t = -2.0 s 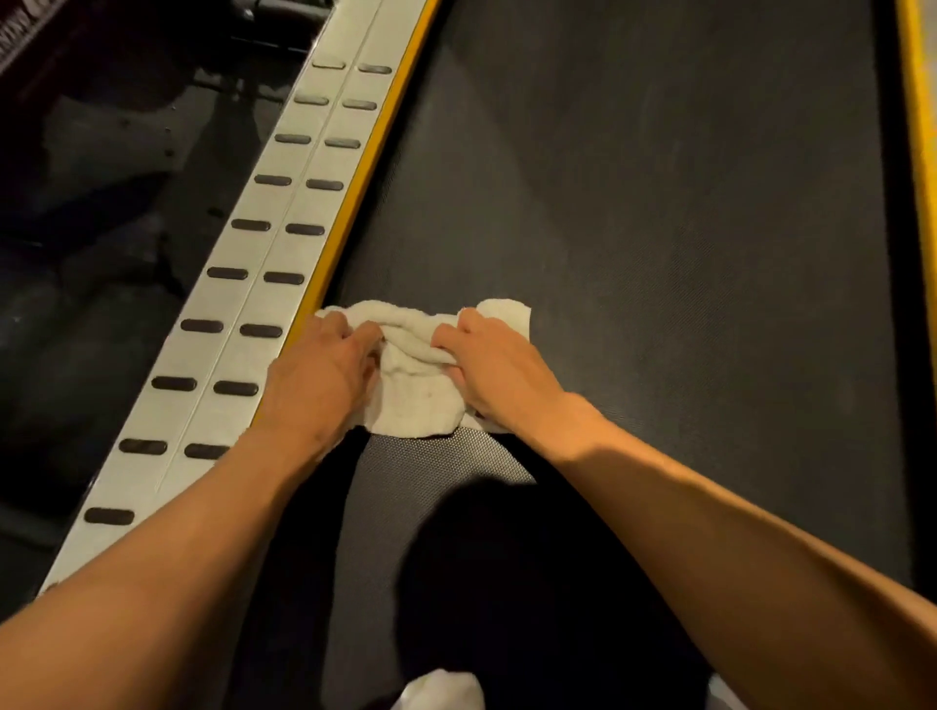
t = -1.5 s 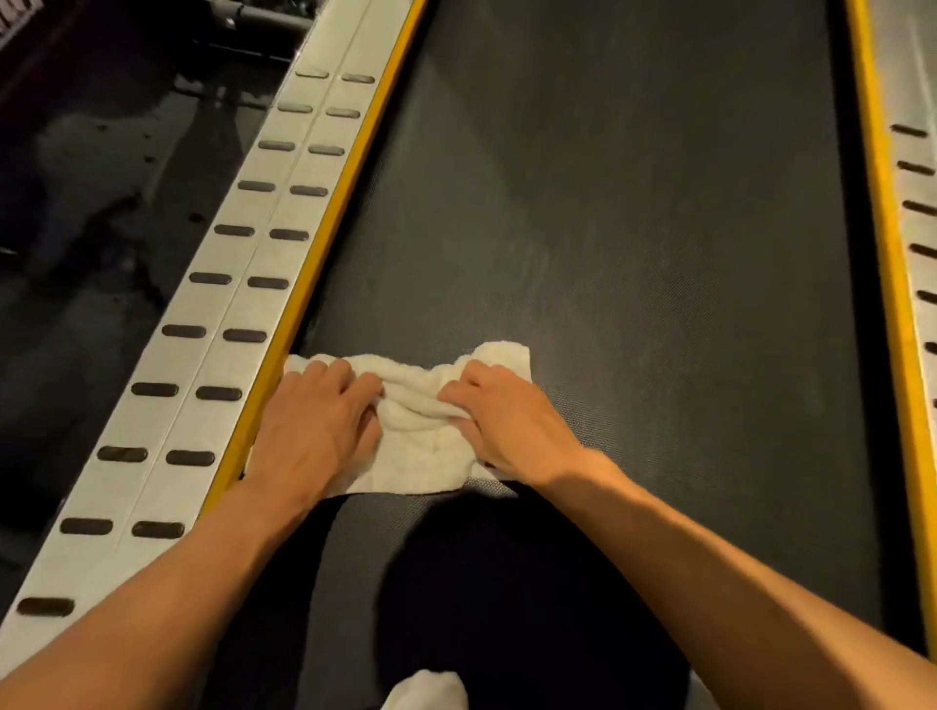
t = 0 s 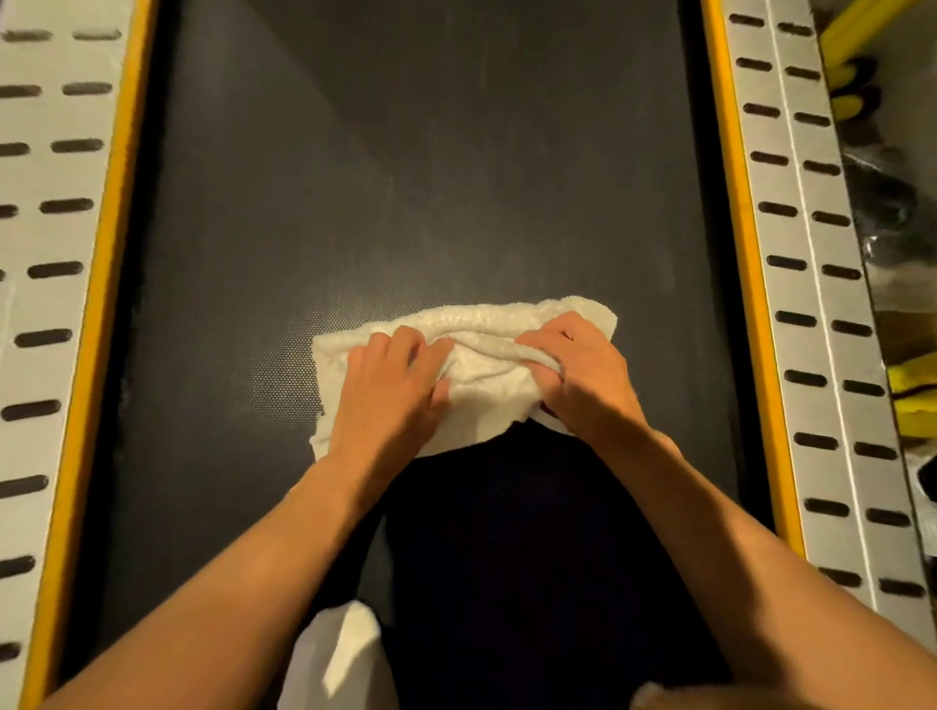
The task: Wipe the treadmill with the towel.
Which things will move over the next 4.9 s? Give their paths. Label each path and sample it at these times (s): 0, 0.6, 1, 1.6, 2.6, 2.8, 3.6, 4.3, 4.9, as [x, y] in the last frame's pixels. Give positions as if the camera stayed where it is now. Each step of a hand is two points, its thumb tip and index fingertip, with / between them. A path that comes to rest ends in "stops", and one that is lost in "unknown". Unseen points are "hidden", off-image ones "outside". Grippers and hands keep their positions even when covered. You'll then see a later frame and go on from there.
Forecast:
white towel: [476, 375] [496, 360] [520, 336] [579, 398] [541, 467] [476, 447] [377, 485] [299, 496] [276, 559]
left hand: [443, 377]/[443, 344] [468, 378]/[474, 338] [499, 329]/[495, 288] [571, 403]/[558, 368] [514, 465]/[501, 417] [469, 455]/[438, 418] [329, 476]/[325, 446] [225, 530]/[253, 465] [202, 603]/[230, 533]
right hand: [539, 349]/[517, 338] [550, 348]/[532, 351] [575, 333]/[561, 324] [645, 406]/[634, 396] [603, 437]/[593, 424] [504, 458]/[496, 431] [436, 463]/[420, 443] [389, 482]/[347, 463] [348, 522]/[324, 516]

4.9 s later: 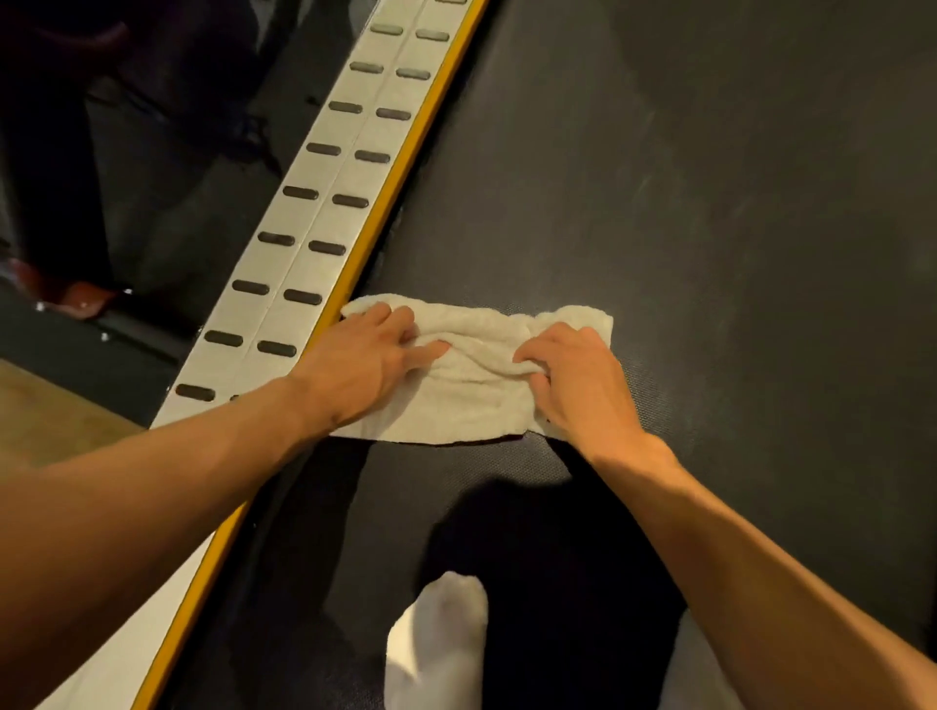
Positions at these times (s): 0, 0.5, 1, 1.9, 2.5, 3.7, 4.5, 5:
white towel: [471, 372] [458, 390] [511, 405] [563, 445] [639, 423] [754, 524] [741, 595] [732, 619]
left hand: [410, 381]/[446, 338] [423, 397]/[435, 352] [465, 407]/[493, 363] [512, 445]/[532, 406] [596, 442]/[609, 411] [718, 536]/[742, 491] [719, 614]/[750, 577] [699, 632]/[726, 589]
right hand: [537, 364]/[517, 356] [500, 408]/[494, 385] [562, 390]/[544, 370] [613, 471]/[614, 437] [696, 432]/[663, 415] [802, 576]/[811, 539] [806, 642]/[816, 613] [737, 680]/[771, 659]

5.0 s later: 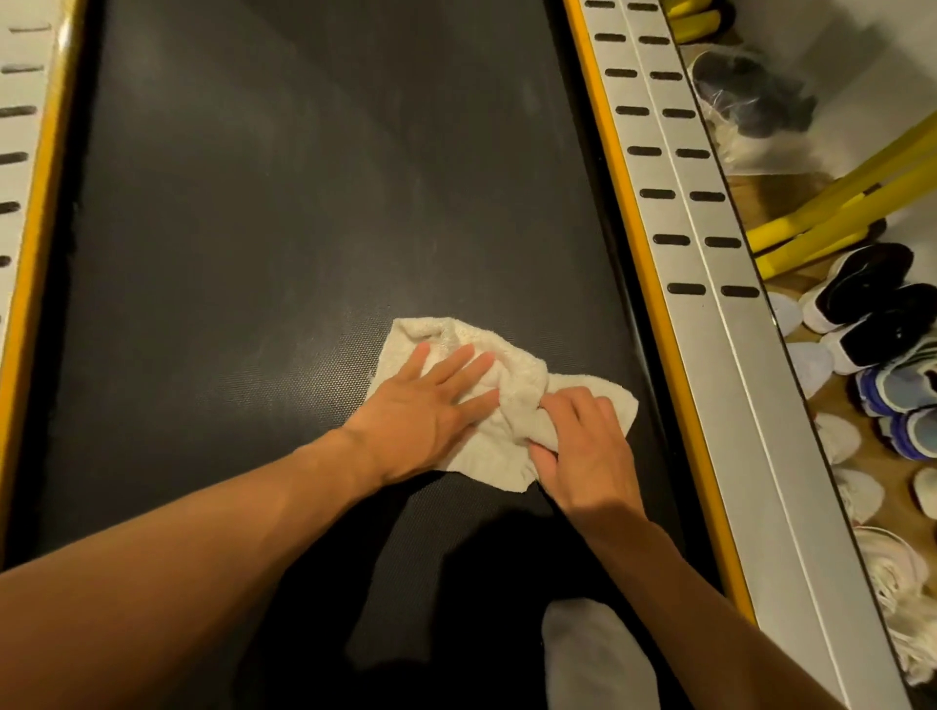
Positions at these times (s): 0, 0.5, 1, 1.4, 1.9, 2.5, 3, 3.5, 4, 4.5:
white towel: [505, 403] [434, 405] [383, 392] [351, 416] [289, 426] [185, 482] [150, 506] [162, 513] [185, 525] [197, 555]
left hand: [476, 420]/[495, 385] [398, 410]/[413, 367] [337, 401]/[357, 343] [306, 420]/[327, 385] [233, 434]/[248, 398] [144, 489]/[148, 442] [116, 520]/[115, 478] [153, 555]/[138, 523] [190, 599]/[176, 541] [202, 590]/[180, 537]
right hand: [530, 446]/[543, 415] [482, 408]/[461, 379] [451, 383]/[422, 359] [432, 405]/[396, 384] [352, 416]/[320, 396] [264, 493]/[231, 474] [220, 547]/[182, 501] [234, 523]/[189, 505] [243, 525]/[214, 505] [268, 571]/[230, 544]

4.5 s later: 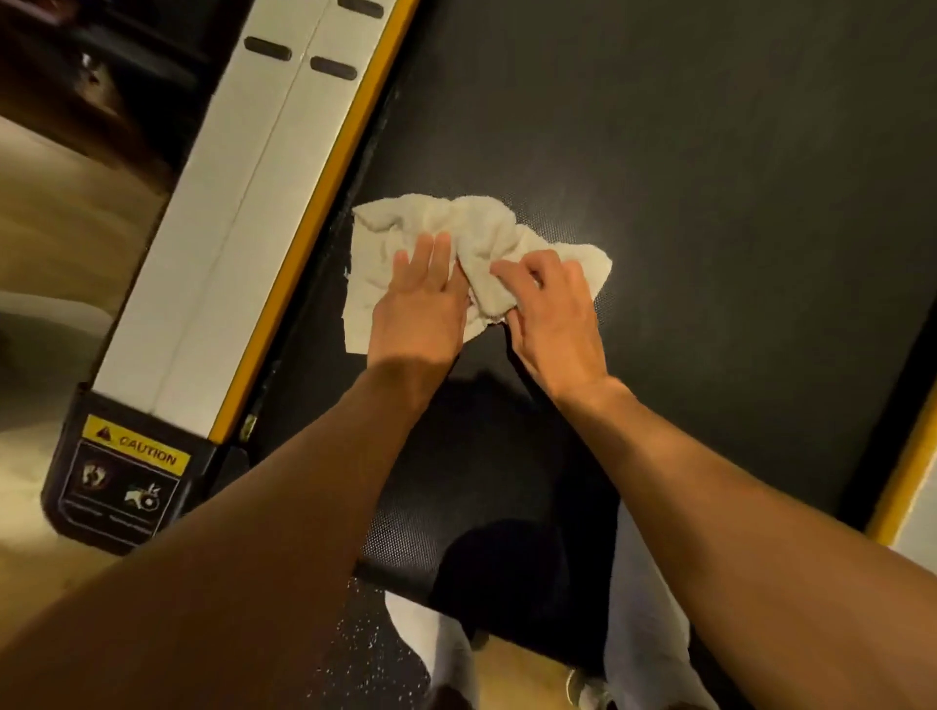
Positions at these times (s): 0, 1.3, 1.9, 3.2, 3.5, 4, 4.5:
white towel: [468, 269] [486, 311] [566, 299] [742, 365] [762, 396] [751, 455] [703, 493]
left hand: [454, 299]/[455, 248] [480, 323]/[475, 287] [556, 301]/[547, 279] [721, 373]/[730, 337] [743, 403]/[760, 370] [725, 461]/[758, 419] [658, 497]/[710, 449]
right hand: [519, 314]/[501, 275] [530, 338]/[512, 320] [608, 324]/[599, 297] [783, 404]/[758, 372] [816, 427]/[809, 394] [794, 498]/[790, 466] [745, 528]/[739, 496]

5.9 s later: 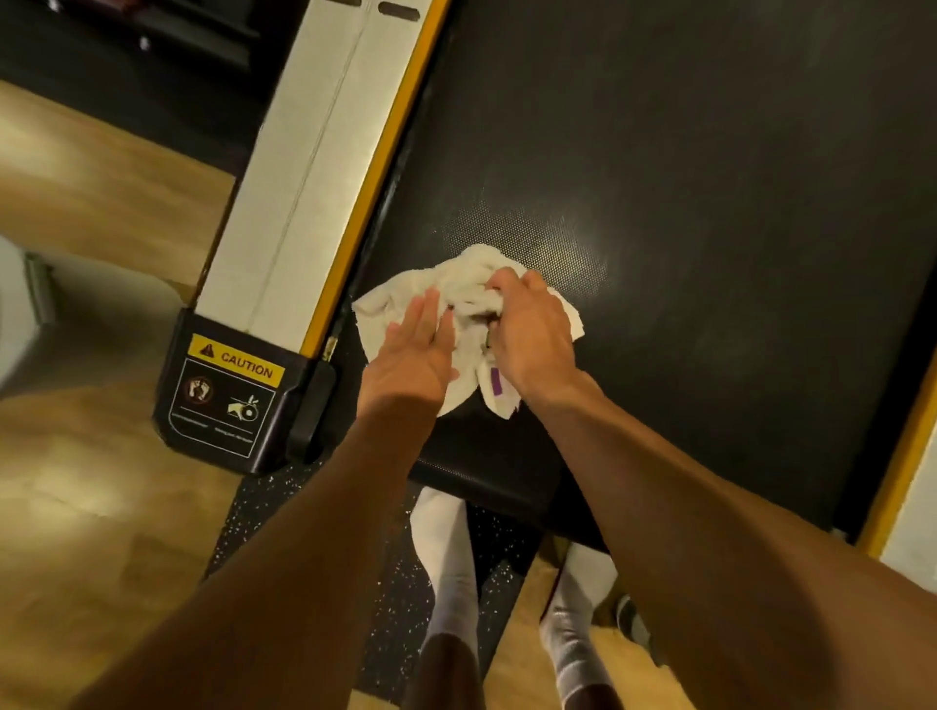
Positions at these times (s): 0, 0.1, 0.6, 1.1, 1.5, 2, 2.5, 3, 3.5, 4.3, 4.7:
white towel: [468, 322] [449, 328] [411, 372] [462, 403] [541, 404] [628, 433] [680, 472] [722, 516] [600, 509] [369, 460] [435, 483]
left hand: [449, 356]/[440, 293] [433, 361]/[417, 302] [402, 399]/[390, 355] [456, 435]/[446, 387] [532, 429]/[527, 385] [601, 467]/[613, 407] [663, 514]/[683, 446] [710, 557]/[736, 506] [595, 541]/[564, 506] [335, 488]/[355, 481] [411, 503]/[428, 501]
right hand: [504, 318]/[493, 283] [480, 328]/[467, 292] [433, 392]/[420, 351] [514, 421]/[499, 387] [601, 435]/[584, 396] [679, 468]/[665, 415] [738, 500]/[732, 458] [770, 549]/[773, 513] [643, 537]/[641, 494] [364, 486]/[368, 455] [451, 493]/[436, 459]

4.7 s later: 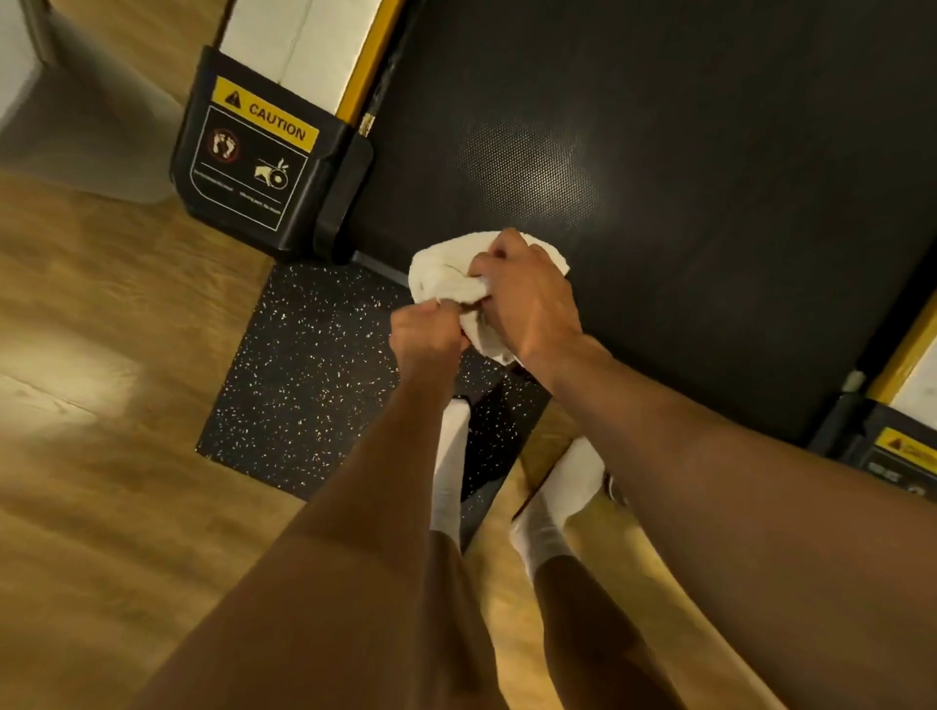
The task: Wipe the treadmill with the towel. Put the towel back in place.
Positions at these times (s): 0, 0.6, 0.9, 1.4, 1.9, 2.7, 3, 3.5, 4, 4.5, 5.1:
white towel: [468, 284] [541, 313] [626, 358] [709, 395] [734, 428] [731, 348] [741, 285] [751, 284] hidden hidden hidden
left hand: [443, 302]/[459, 306] [546, 340]/[526, 352] [605, 368]/[583, 377] [690, 393]/[680, 418] [692, 401]/[685, 398] [706, 305]/[674, 279] [739, 262]/[716, 271] [767, 258]/[754, 251] unknown
right hand: [485, 294]/[471, 261] [563, 324]/[547, 302] [649, 361]/[632, 333] [715, 395]/[723, 368] [771, 421]/[760, 404] [824, 315]/[845, 306] [785, 294]/[783, 270] [786, 283]/[834, 175] unknown

